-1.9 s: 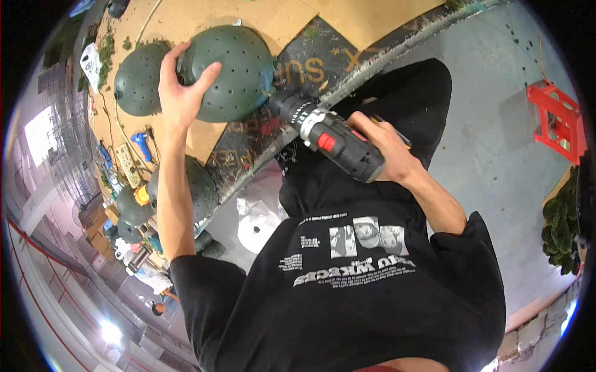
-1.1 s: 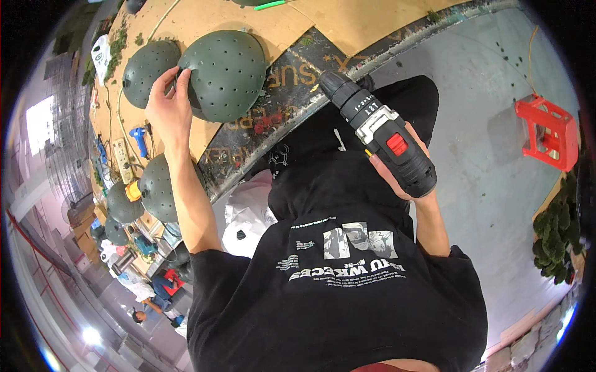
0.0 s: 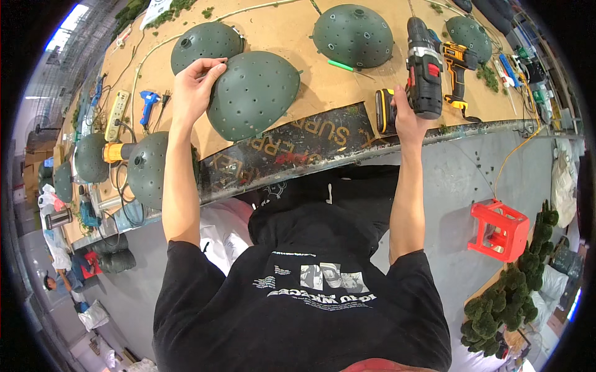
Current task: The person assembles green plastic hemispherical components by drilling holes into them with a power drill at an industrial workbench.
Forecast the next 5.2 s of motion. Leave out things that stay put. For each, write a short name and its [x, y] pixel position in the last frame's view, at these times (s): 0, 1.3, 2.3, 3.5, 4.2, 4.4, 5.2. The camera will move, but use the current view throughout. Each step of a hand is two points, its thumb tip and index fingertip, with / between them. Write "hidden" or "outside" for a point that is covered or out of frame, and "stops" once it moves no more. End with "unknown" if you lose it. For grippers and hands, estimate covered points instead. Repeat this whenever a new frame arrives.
green perforated plastic dome: [253, 95] [242, 100] [241, 89] [210, 106] [196, 120] [194, 122] [197, 134]
left hand: [222, 65]/[223, 64] [209, 70]/[213, 70] [193, 133]/[186, 128] [150, 136]/[165, 108] [160, 148]/[170, 117] [159, 146]/[169, 118] [180, 166]/[185, 132]
right hand: [397, 86]/[408, 72] [293, 90]/[288, 78] [264, 107]/[261, 95] [260, 128]/[269, 100] [224, 168]/[252, 98] [227, 180]/[247, 109] [213, 201]/[277, 95]

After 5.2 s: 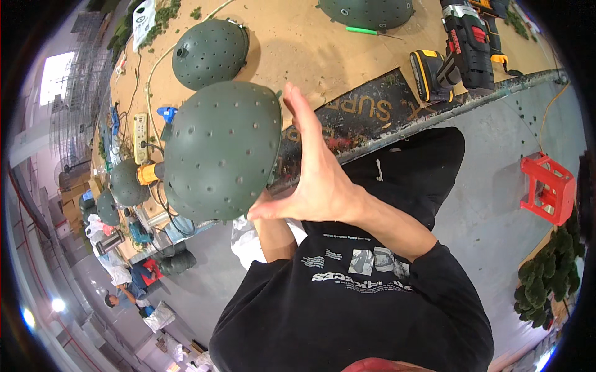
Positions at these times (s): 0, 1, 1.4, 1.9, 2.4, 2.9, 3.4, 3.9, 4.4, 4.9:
green perforated plastic dome: [223, 149] [259, 124] [274, 110] [281, 107] [283, 98] [288, 99] [291, 94] [278, 98] [283, 93] [292, 90]
left hand: [216, 184]/[212, 143] [225, 142]/[219, 116] [213, 159]/[229, 124] [224, 161]/[239, 114] [219, 157]/[237, 108] [220, 156]/[223, 107] [222, 157]/[217, 106] [205, 153]/[223, 113] [210, 151]/[227, 110] [225, 153]/[220, 103]
right hand: [258, 216]/[299, 88] [303, 176]/[321, 67] [327, 145]/[329, 63] [343, 140]/[335, 63] [347, 129]/[337, 59] [364, 122]/[342, 58] [373, 117]/[341, 58] [354, 123]/[335, 55] [357, 125]/[340, 55] [378, 114]/[344, 57]

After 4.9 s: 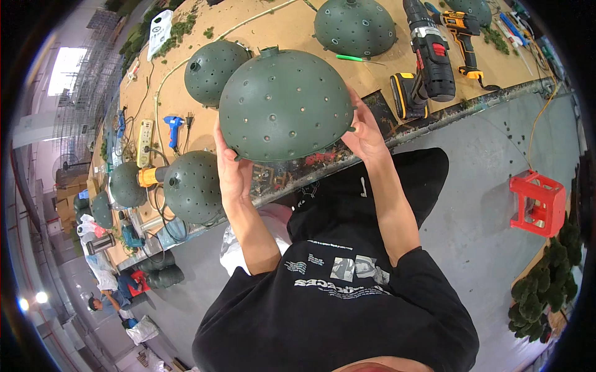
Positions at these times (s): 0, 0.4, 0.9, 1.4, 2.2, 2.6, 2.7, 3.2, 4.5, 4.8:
green perforated plastic dome: [285, 105] [282, 108] [269, 118] [245, 129] [259, 118] [275, 109] [276, 108] [272, 97] [284, 85] [283, 85]
left hand: [225, 151]/[224, 114] [224, 155]/[221, 114] [207, 168]/[225, 135] [215, 148]/[228, 116] [206, 155]/[212, 126] [216, 151]/[230, 125] [220, 148]/[232, 121] [228, 137]/[238, 109] [261, 53]/[251, 50] [258, 54]/[251, 50]
right hand: [354, 125]/[332, 80] [352, 128]/[332, 79] [324, 151]/[324, 75] [275, 187]/[310, 76] [304, 153]/[318, 73] [327, 132]/[327, 78] [332, 127]/[327, 79] [325, 100]/[320, 70] [333, 77]/[319, 83] [362, 111]/[362, 100]

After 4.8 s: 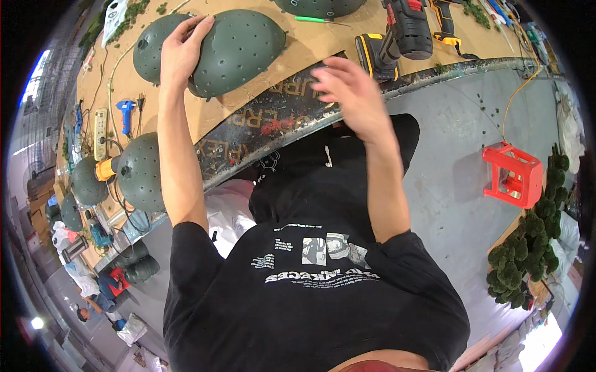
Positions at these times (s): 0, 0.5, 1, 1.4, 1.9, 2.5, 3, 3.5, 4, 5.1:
green perforated plastic dome: [237, 52] [236, 42] [259, 36] [256, 39] [259, 42] [259, 41] [259, 42] [259, 42] [259, 44] [256, 39]
black and red cordless drill: [409, 20] [410, 23] [422, 28] [395, 118] [328, 123] [324, 124] [322, 125] [321, 127] [320, 128] [355, 159]
left hand: [208, 21]/[203, 19] [206, 7]/[205, 8] [237, 15]/[230, 5] [251, 19]/[238, 2] stops
right hand: [324, 72]/[324, 62] [383, 53]/[410, 32] [386, 27]/[391, 17] [364, 145]/[374, 114] [327, 151]/[339, 125] [325, 152]/[335, 124] [325, 156]/[331, 125] [323, 158]/[329, 128] [321, 161]/[331, 132] [346, 182]/[357, 164]

